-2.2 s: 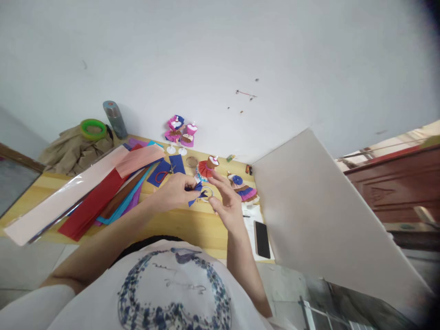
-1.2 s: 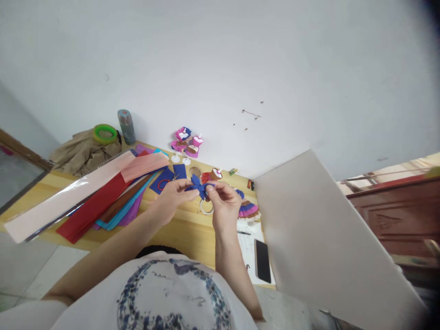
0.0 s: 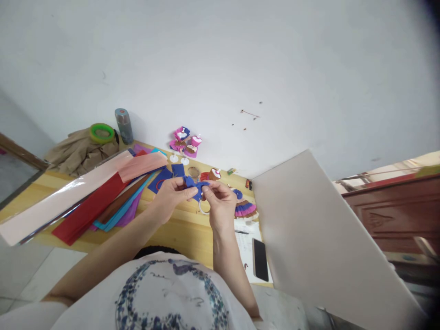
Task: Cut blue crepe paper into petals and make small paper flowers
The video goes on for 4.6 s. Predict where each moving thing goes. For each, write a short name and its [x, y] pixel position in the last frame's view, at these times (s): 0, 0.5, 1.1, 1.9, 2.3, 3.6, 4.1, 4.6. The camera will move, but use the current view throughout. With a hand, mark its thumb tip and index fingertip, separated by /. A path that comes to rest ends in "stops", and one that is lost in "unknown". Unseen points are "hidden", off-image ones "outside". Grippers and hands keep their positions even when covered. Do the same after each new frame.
blue crepe paper flower: [197, 188] [191, 186] [192, 187] [185, 188] [144, 190] hidden hidden hidden
red and yellow handled scissors: [172, 180] [172, 180] [172, 180] [172, 180] [172, 180] hidden hidden [184, 201]
left hand: [201, 192]/[198, 190] [196, 188]/[193, 191] [195, 194]/[193, 193] [187, 189]/[185, 191] [147, 189]/[144, 189] [165, 215]/[166, 217] unknown
right hand: [202, 186]/[204, 184] [194, 191]/[196, 182] [198, 187]/[200, 189] [195, 189]/[194, 188] [183, 201]/[185, 203] unknown

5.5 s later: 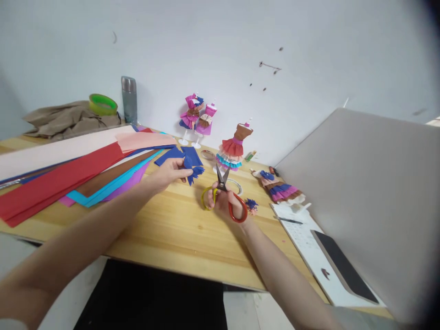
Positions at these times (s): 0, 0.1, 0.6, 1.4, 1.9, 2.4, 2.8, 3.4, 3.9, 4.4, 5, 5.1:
blue crepe paper flower: [192, 171] [195, 173] [192, 182] [195, 184] [196, 188] stops
red and yellow handled scissors: [222, 190] [220, 195] [221, 199] [216, 196] [215, 199] [217, 201] [218, 202] [218, 203] stops
left hand: [196, 174]/[192, 173] [198, 175]/[194, 174] [196, 186]/[191, 188] [199, 187]/[195, 189] [200, 190]/[196, 192] stops
right hand: [228, 192]/[212, 188] [227, 198]/[209, 195] [229, 206]/[209, 205] [228, 207]/[211, 211] [229, 211]/[210, 214] [232, 214]/[212, 217] stops

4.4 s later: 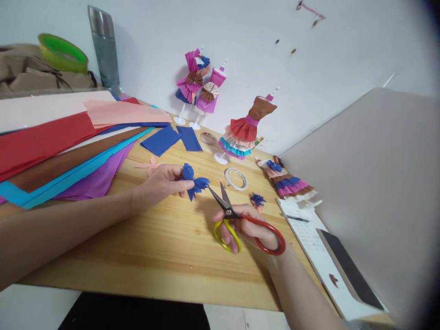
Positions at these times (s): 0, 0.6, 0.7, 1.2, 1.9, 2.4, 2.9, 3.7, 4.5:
blue crepe paper flower: [193, 182] [194, 183] [194, 184] [195, 186] [182, 166] [184, 166] [181, 169] [181, 170] [209, 124]
red and yellow handled scissors: [230, 215] [231, 215] [231, 215] [231, 215] [240, 192] [238, 190] [217, 177] [183, 173] [188, 175]
left hand: [197, 185]/[192, 188] [196, 186]/[193, 189] [197, 187]/[193, 190] [197, 190]/[194, 192] [186, 169]/[184, 172] [185, 170]/[182, 173] [187, 172]/[181, 174] [185, 172]/[178, 174] [211, 129]/[202, 135]
right hand: [241, 223]/[214, 220] [241, 224]/[214, 221] [241, 223]/[214, 220] [240, 222]/[213, 220] [240, 193]/[226, 188] [236, 189]/[226, 186] [206, 176]/[207, 172] [185, 175]/[188, 174] [201, 129]/[194, 118]

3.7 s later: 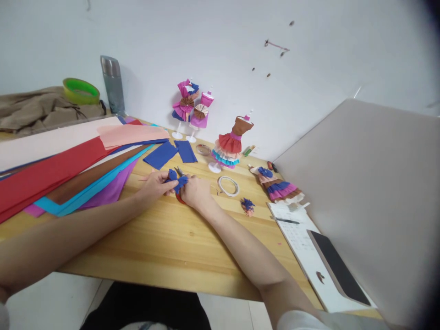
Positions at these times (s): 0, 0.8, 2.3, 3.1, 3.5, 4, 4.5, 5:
blue crepe paper flower: [177, 182] [195, 147] [208, 140] [215, 131] [216, 130] [213, 130] stops
left hand: [180, 183]/[176, 185] [196, 151]/[191, 155] [211, 145]/[208, 146] [217, 129]/[213, 133] [219, 128]/[215, 130] [218, 131]/[213, 131] [220, 131]/[216, 132] [216, 136]/[216, 130]
right hand: [183, 185]/[186, 184] [187, 153]/[185, 142] [210, 132]/[213, 136] [218, 122]/[221, 128] [218, 121]/[222, 128] [215, 125]/[214, 124] [215, 123]/[218, 132] [213, 126]/[215, 131]

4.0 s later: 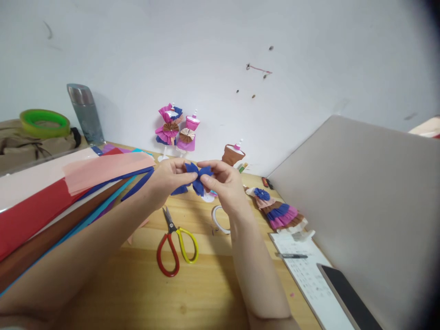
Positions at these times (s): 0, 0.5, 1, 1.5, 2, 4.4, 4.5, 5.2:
blue crepe paper flower: [198, 177] [199, 175] [195, 175] [190, 190] [129, 280] [150, 266] stops
white tape roll: [221, 220] [221, 220] [221, 220] [221, 220] [221, 220] [215, 217] [215, 215] [217, 210]
short thin wire piece: [214, 229] [214, 229] [214, 229] [214, 229] [214, 229] hidden [202, 213] [208, 213]
left hand: [204, 178]/[199, 175] [206, 180]/[202, 176] [202, 184]/[201, 173] [181, 151]/[180, 158] [145, 138]/[152, 134] [195, 220]/[191, 224] [197, 219]/[194, 223] [203, 214]/[199, 217]
right hand: [199, 175]/[199, 167] [199, 170]/[204, 177] [197, 174]/[201, 175] [186, 192]/[193, 190] [128, 277]/[138, 273] [221, 232]/[221, 229] [221, 230]/[221, 228] [218, 223]/[222, 220]

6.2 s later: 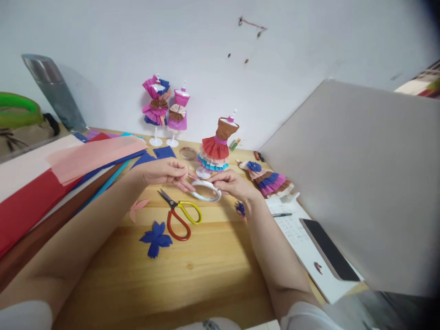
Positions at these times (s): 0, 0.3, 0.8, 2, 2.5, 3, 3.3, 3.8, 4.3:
white tape roll: [205, 191] [207, 187] [205, 176] [203, 178] [199, 165] [198, 164] [197, 164] [196, 163] [195, 161]
left hand: [190, 174]/[182, 180] [189, 169]/[180, 177] [191, 161]/[183, 171] [196, 175]/[187, 185] [189, 160]/[186, 165] stops
right hand: [213, 187]/[203, 186] [218, 183]/[204, 185] [215, 181]/[209, 178] [225, 163]/[225, 178] [251, 196]/[251, 197] [228, 190]/[227, 191] [213, 193]/[212, 194] [220, 176]/[221, 186] [237, 196]/[235, 198]

